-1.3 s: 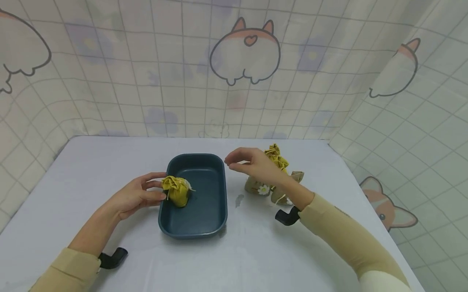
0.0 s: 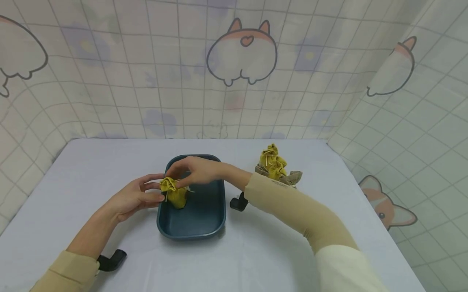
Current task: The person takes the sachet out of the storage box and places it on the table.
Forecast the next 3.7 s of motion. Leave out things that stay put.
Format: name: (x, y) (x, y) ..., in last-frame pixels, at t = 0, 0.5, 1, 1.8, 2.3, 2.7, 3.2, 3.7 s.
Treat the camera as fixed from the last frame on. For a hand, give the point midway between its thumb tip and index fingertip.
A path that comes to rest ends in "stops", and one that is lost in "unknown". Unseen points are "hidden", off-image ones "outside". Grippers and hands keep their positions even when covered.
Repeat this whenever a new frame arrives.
yellow drawstring sachet: (175, 193) (177, 194) (182, 195) (182, 195) (187, 185) (199, 179) (221, 178) (248, 185)
right hand: (173, 182) (173, 185) (180, 187) (182, 185) (189, 175) (201, 168) (224, 167) (250, 173)

